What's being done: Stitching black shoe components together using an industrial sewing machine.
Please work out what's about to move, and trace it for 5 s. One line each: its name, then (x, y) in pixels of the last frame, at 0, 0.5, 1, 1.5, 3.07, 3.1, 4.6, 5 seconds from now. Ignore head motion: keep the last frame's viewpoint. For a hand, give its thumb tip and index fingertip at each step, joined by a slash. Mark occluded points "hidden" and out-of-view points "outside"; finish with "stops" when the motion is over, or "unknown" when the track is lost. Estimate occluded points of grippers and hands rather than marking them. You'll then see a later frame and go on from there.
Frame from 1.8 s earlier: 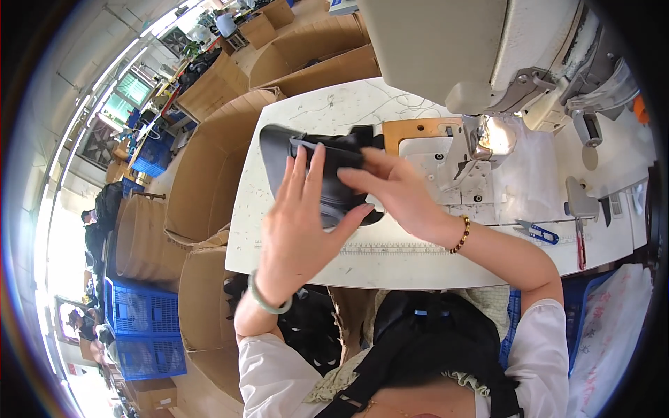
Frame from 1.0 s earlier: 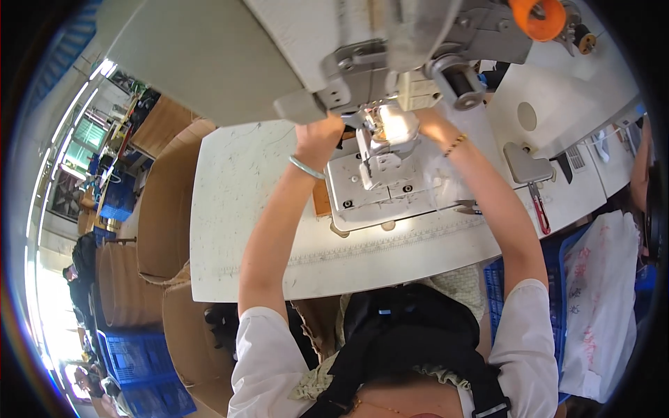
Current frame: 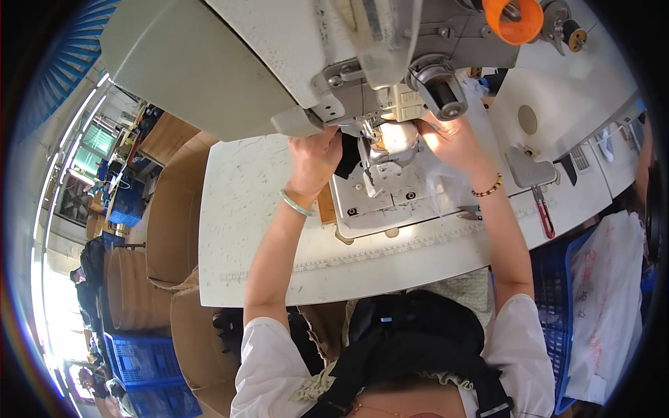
black shoe upper: (348, 152) (349, 154) (352, 158) (355, 158) (374, 158) stops
left hand: (332, 130)/(335, 126) (345, 119)/(342, 105) (348, 122)/(346, 109) (342, 135)/(340, 137) (357, 176)/(366, 160) (358, 177)/(367, 160) (351, 171)/(363, 161) (358, 171)/(371, 164)
right hand: (417, 127)/(400, 116) (402, 113)/(407, 98) (402, 117)/(393, 108) (414, 124)/(398, 119) (430, 162)/(427, 159) (429, 162)/(429, 161) (432, 168)/(420, 157) (433, 159)/(418, 148)

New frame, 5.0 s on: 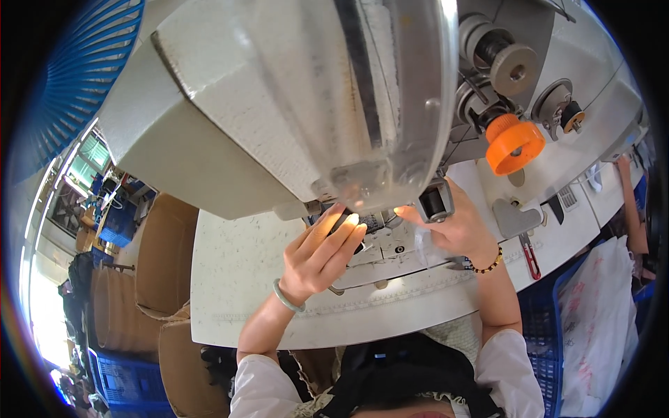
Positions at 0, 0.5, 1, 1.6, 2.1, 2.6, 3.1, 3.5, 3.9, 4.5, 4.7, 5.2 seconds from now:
black shoe upper: (364, 223) (353, 232) (351, 234) (343, 221) (334, 202) (332, 205) (362, 213) (368, 225) (371, 229) (371, 223) (373, 221) (370, 226)
left hand: (347, 232)/(360, 227) (336, 222)/(344, 219) (332, 216)/(337, 214) (334, 203)/(330, 196) (325, 178)/(319, 162) (319, 189)/(314, 188) (334, 214)/(344, 205) (347, 230)/(354, 226) (341, 230)/(356, 225) (344, 231)/(353, 224) (347, 231)/(355, 222) (341, 232)/(352, 223)
right hand: (420, 219)/(405, 211) (418, 208)/(400, 201) (421, 200)/(403, 191) (407, 190)/(393, 182) (385, 168)/(375, 142) (385, 175)/(379, 163) (409, 189)/(386, 182) (412, 211)/(400, 200) (412, 216)/(406, 203) (416, 209)/(404, 198) (415, 209)/(401, 198) (416, 210)/(407, 202)

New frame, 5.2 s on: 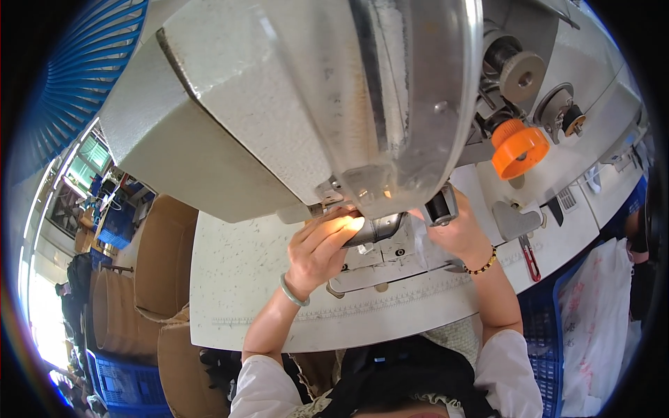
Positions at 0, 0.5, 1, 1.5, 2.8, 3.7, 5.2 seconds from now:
black shoe upper: (372, 228) (374, 225) (373, 222) (364, 219) (344, 212) (351, 318) (344, 321)
blue-handled thread snips: (458, 268) (458, 268) (458, 268) (458, 268) (458, 268) (523, 253) (342, 282)
left hand: (343, 234)/(354, 224) (347, 234)/(361, 225) (342, 229)/(354, 221) (336, 218)/(342, 213) (338, 209)/(335, 200) (319, 265)/(309, 275) (313, 298)/(316, 280)
right hand: (418, 212)/(410, 204) (394, 240)/(403, 208) (391, 237)/(400, 207) (391, 218)/(392, 187) (389, 217)/(397, 196) (516, 267)/(515, 256) (341, 295)/(346, 268)

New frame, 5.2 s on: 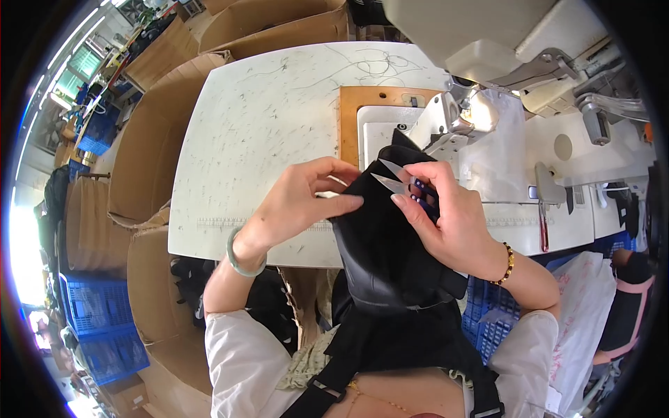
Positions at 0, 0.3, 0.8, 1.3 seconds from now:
black shoe upper: (392, 235) (387, 234) (382, 229) (294, 202)
blue-handled thread snips: (408, 185) (398, 182) (394, 172) hidden
left hand: (358, 201)/(358, 180) (346, 191)/(359, 175) (345, 183)/(362, 170) (235, 165)/(243, 158)
right hand: (400, 202)/(413, 171) (398, 197)/(407, 171) (395, 189)/(405, 167) (517, 214)/(535, 189)

